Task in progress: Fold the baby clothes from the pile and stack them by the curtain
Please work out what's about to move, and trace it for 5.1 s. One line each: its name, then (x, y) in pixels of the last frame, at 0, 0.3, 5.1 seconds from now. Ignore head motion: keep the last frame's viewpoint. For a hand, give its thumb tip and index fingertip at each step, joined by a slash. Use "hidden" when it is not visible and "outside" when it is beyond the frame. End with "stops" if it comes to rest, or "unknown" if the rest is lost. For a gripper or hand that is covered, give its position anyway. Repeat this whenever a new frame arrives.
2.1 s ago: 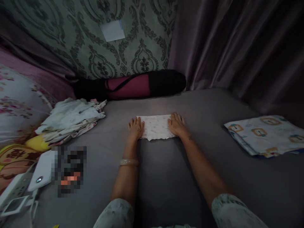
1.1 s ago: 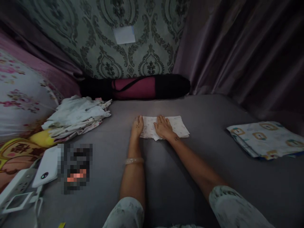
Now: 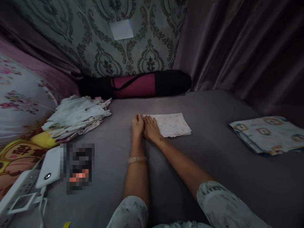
right hand: (144, 125)/(144, 118) (154, 123)/(156, 117) (166, 138)/(167, 130)

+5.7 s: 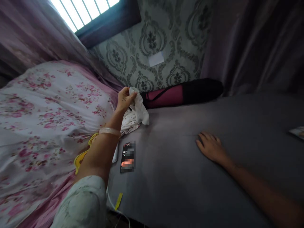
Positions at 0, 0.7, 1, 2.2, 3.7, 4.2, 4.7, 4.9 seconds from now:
white baby shirt with bear print: (138, 108) (199, 142) (209, 143) (216, 126) (204, 105) (210, 101) (205, 107) (207, 101)
left hand: (136, 93)/(132, 94) (191, 120)/(186, 118) (212, 130)/(209, 123) (199, 132)/(194, 128) (180, 89)/(175, 90) (183, 90)/(179, 91) (179, 86)/(178, 89) (177, 85)/(178, 87)
right hand: (198, 140)/(197, 135) (226, 114)/(222, 115) (216, 119)/(207, 113) (229, 94)/(230, 94) (243, 77)/(239, 77) (243, 80)/(239, 81) (232, 75)/(229, 78) (235, 69)/(230, 74)

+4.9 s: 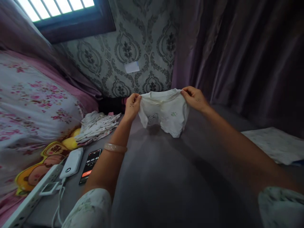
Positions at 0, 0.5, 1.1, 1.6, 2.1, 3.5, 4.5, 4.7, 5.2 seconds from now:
white baby shirt with bear print: (164, 113) (167, 131) (166, 161) (161, 148) (161, 149) (162, 144) (158, 144) stops
left hand: (141, 97)/(141, 99) (133, 103)/(133, 104) (148, 132)/(146, 134) (146, 124)/(144, 126) (150, 124)/(149, 126) (155, 130)/(150, 126) (178, 131)/(176, 126) (178, 131)/(176, 127) (175, 130)/(176, 126)
right hand: (181, 91)/(180, 93) (191, 96)/(189, 98) (172, 130)/(172, 132) (169, 123)/(169, 125) (165, 122)/(164, 123) (174, 123)/(173, 123) (219, 136)/(211, 132) (208, 135)/(209, 140) (207, 136)/(210, 141)

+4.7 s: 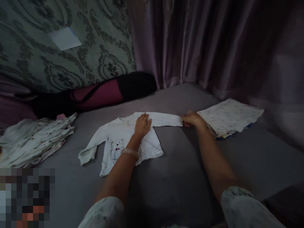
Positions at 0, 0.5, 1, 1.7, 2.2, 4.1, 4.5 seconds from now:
left hand: (150, 120)/(148, 115) (147, 120)/(148, 115) (146, 120)/(148, 115) (152, 120)/(148, 114) (152, 122)/(149, 114) (89, 149)/(83, 152) (70, 153)/(72, 147)
right hand: (180, 117)/(181, 121) (178, 119)/(182, 123) (179, 116)/(181, 119) (182, 115)/(183, 115) (152, 123)/(152, 117) (111, 128)/(116, 120) (110, 128)/(116, 120)

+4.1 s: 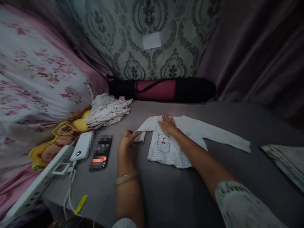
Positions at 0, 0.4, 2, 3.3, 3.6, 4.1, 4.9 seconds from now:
left hand: (139, 132)/(134, 132) (128, 129)/(130, 125) (130, 124)/(126, 126) (140, 124)/(135, 120) (140, 124)/(133, 120) (161, 136)/(158, 128) (153, 152)/(148, 154)
right hand: (159, 122)/(162, 117) (158, 122)/(163, 116) (159, 122)/(163, 116) (159, 122)/(164, 115) (158, 121)/(164, 115) (179, 124)/(183, 118) (204, 162)/(208, 168)

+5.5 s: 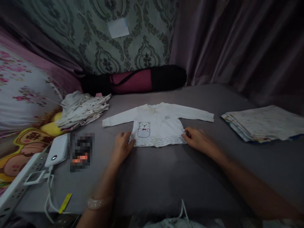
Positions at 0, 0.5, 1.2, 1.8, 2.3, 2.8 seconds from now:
left hand: (134, 139)/(133, 133) (190, 145)/(189, 141) (158, 135)/(160, 132) (145, 131)/(145, 130) (130, 131)/(130, 133) (134, 136)/(131, 139)
right hand: (184, 134)/(184, 134) (183, 115)/(179, 114) (162, 131)/(160, 122) (161, 124)/(159, 116) (165, 162)/(156, 148) (137, 127)/(138, 119)

